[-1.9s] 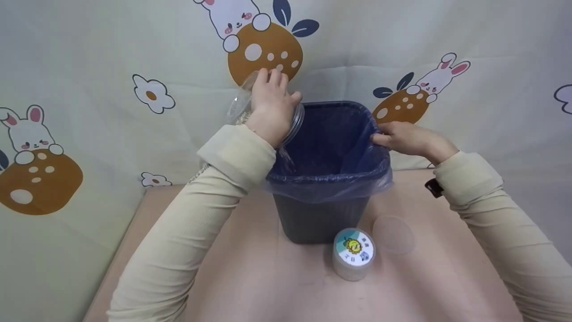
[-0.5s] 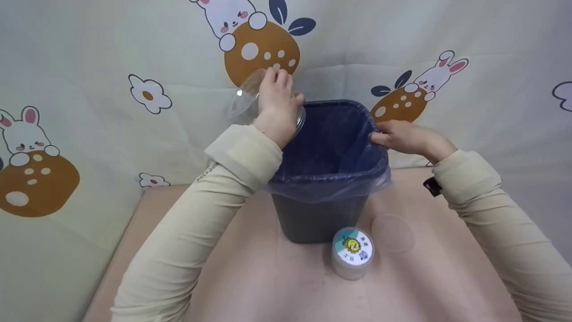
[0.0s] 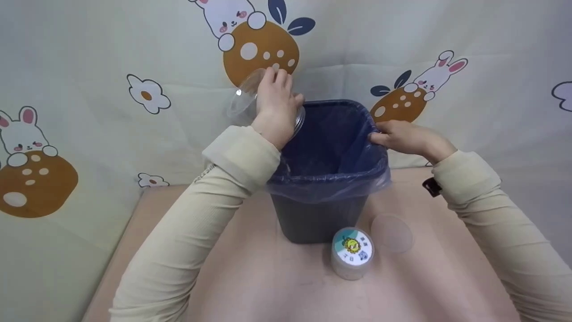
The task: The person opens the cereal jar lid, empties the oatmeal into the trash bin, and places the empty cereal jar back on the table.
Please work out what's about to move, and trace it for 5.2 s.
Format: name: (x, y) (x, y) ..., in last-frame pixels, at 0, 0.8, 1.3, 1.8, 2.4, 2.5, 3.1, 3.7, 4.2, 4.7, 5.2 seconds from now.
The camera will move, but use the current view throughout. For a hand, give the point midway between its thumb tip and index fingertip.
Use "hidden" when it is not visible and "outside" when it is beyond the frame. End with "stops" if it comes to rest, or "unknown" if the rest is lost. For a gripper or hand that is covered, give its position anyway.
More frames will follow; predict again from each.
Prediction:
clear plastic jar: (263, 105) (269, 107) (279, 94) (295, 115) (286, 112) (279, 111) (234, 117) (230, 175) (237, 198) (239, 207) (238, 208)
left hand: (285, 111) (297, 115) (299, 99) (303, 102) (289, 101) (283, 106) (229, 123) (225, 176) (231, 198) (231, 206) (222, 203)
right hand: (369, 142) (366, 140) (365, 140) (366, 140) (366, 141) (366, 141) (365, 140) (365, 138) (363, 138) (366, 140) (380, 137)

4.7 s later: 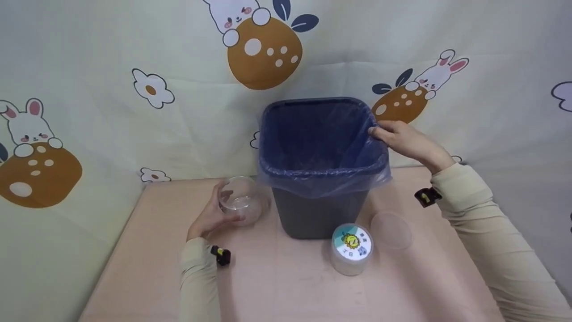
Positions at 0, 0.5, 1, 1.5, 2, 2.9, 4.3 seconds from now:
clear plastic oatmeal jar: (350, 258) (350, 258) (350, 258) (350, 258) (350, 258) (354, 260) (326, 257)
round lid with cartoon label: (351, 242) (351, 242) (351, 242) (351, 242) (351, 242) (357, 244) (342, 253)
left hand: (232, 200) (224, 196) (234, 205) (264, 229) (296, 245) (348, 258) (328, 261)
right hand: (367, 137) (380, 134) (393, 178) (385, 203) (375, 214) (375, 216) (332, 254)

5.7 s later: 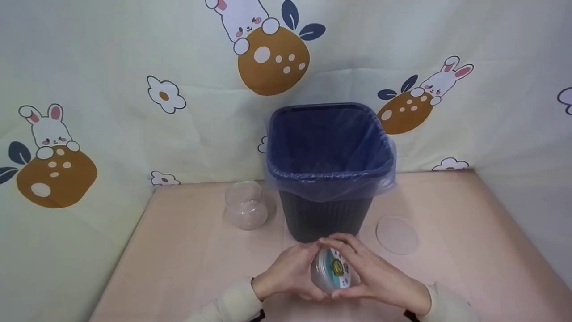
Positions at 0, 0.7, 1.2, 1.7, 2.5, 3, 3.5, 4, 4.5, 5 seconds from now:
clear plastic oatmeal jar: (316, 271) (314, 267) (313, 275) (314, 278) (306, 277) (290, 269) (289, 270) (288, 272) (287, 275) (286, 277)
round lid with cartoon label: (336, 268) (334, 264) (334, 274) (339, 273) (349, 272) (366, 268) (369, 261) stops
left hand: (326, 272) (324, 269) (325, 280) (321, 285) (309, 279) (289, 270) (288, 271) (286, 274) stops
right hand: (324, 270) (323, 267) (326, 286) unknown

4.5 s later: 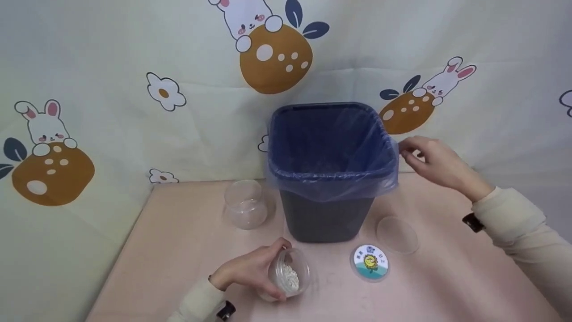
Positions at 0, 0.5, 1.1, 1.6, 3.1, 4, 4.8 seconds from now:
clear plastic oatmeal jar: (287, 275) (286, 277) (280, 273) (266, 254) (239, 146) (254, 119) (255, 114)
left hand: (285, 276) (285, 279) (280, 275) (265, 256) (239, 145) (260, 121) (264, 119)
right hand: (395, 157) (378, 132) (376, 138) stops

